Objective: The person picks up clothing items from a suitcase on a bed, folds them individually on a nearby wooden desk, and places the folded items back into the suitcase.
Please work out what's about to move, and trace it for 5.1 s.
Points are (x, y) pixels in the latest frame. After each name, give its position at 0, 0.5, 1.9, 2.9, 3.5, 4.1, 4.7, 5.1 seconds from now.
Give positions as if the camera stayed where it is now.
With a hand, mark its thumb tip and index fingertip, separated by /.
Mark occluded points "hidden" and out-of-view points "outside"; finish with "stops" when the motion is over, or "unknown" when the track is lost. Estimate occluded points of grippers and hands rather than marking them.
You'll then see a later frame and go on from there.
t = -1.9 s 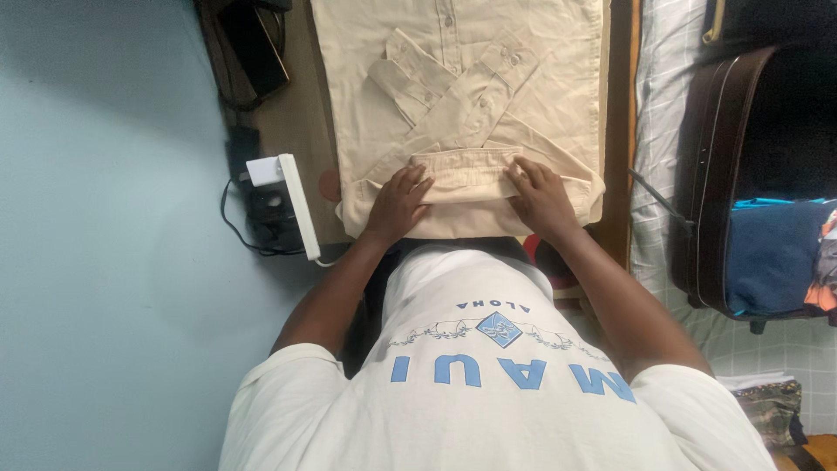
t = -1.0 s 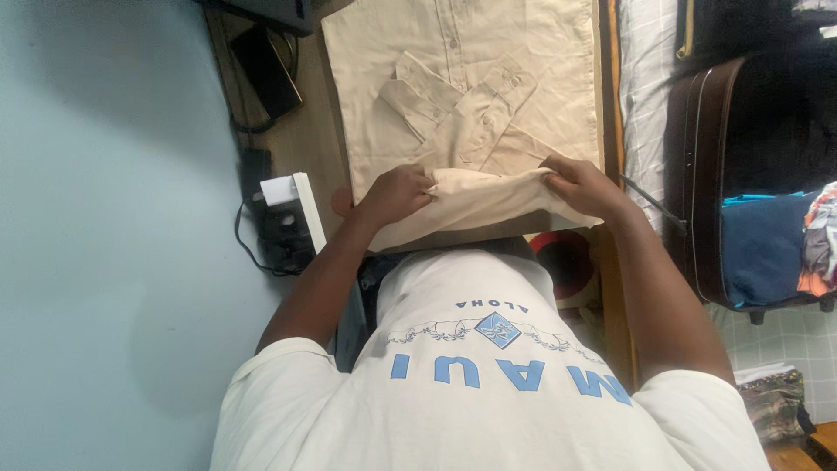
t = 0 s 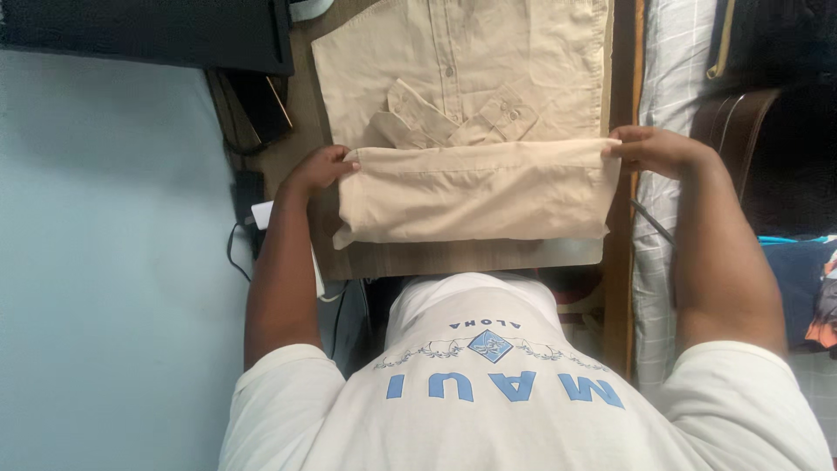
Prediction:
beige button-up shirt: (471, 124) (465, 121) (469, 130) (469, 120) (471, 189) (474, 241) (474, 190) (472, 186)
left hand: (356, 170)/(355, 166) (344, 157)/(349, 155) (393, 187)/(365, 157) (395, 252)/(394, 209) (382, 283)/(391, 272) (331, 287)/(326, 276) (339, 155)/(337, 141) (455, 183)/(449, 145)
right hand: (602, 150)/(602, 153) (593, 123)/(596, 121) (593, 156)/(635, 122) (537, 247)/(538, 205) (591, 284)/(576, 269) (626, 256)/(628, 235) (609, 126)/(622, 117) (434, 195)/(442, 158)

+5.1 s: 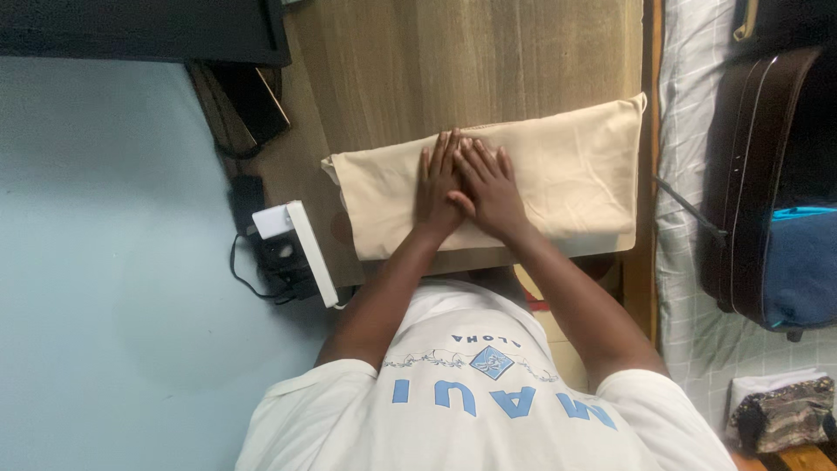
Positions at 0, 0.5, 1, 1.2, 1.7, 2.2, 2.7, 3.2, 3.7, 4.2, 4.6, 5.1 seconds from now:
beige button-up shirt: (489, 183) (489, 183) (489, 183) (489, 183) (523, 198) (555, 193) (512, 195) (502, 197) (483, 202) (485, 195) stops
left hand: (474, 179)/(465, 138) (404, 163)/(377, 128) (438, 221)/(409, 192) (421, 220)/(390, 194) (520, 240)/(517, 208) (535, 178)/(527, 126) (562, 239)/(546, 185) (437, 189)/(460, 188) (433, 182)/(442, 187) (464, 214)/(453, 182) (482, 244)/(470, 197) (477, 246)/(465, 199)
right hand: (452, 194)/(459, 153) (598, 135)/(637, 95) (557, 206)/(585, 167) (606, 189)/(650, 158) (647, 210)/(639, 197) (670, 222)/(657, 188) (565, 214)/(557, 189) (469, 236)/(469, 187) (531, 198)/(517, 173) (499, 175)/(519, 134) (497, 178)/(518, 136) (509, 215)/(545, 179)

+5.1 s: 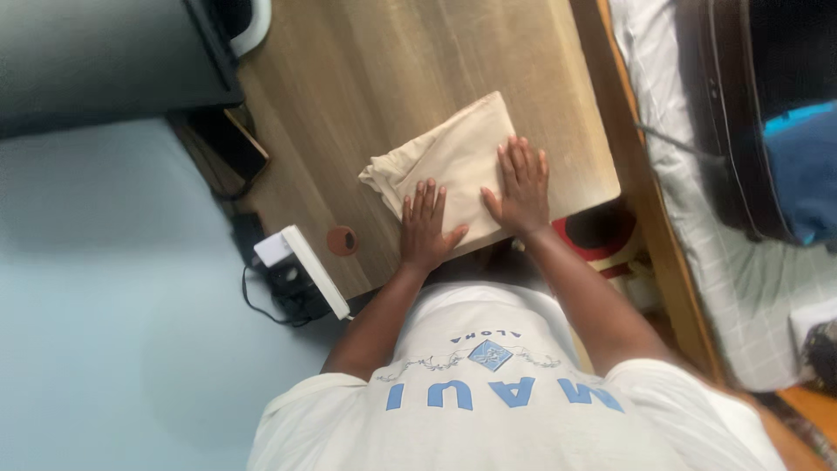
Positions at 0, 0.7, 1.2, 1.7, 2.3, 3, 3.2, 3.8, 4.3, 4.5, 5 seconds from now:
beige button-up shirt: (452, 173) (539, 264) outside outside outside outside outside outside outside outside outside
left hand: (465, 230)/(441, 189) (517, 297)/(495, 265) outside outside outside outside outside outside outside outside outside
right hand: (483, 191)/(504, 148) (572, 276)/(566, 245) outside outside (761, 463)/(718, 389) outside/(752, 403) (799, 467)/(760, 411) outside outside outside (823, 377)/(809, 366)

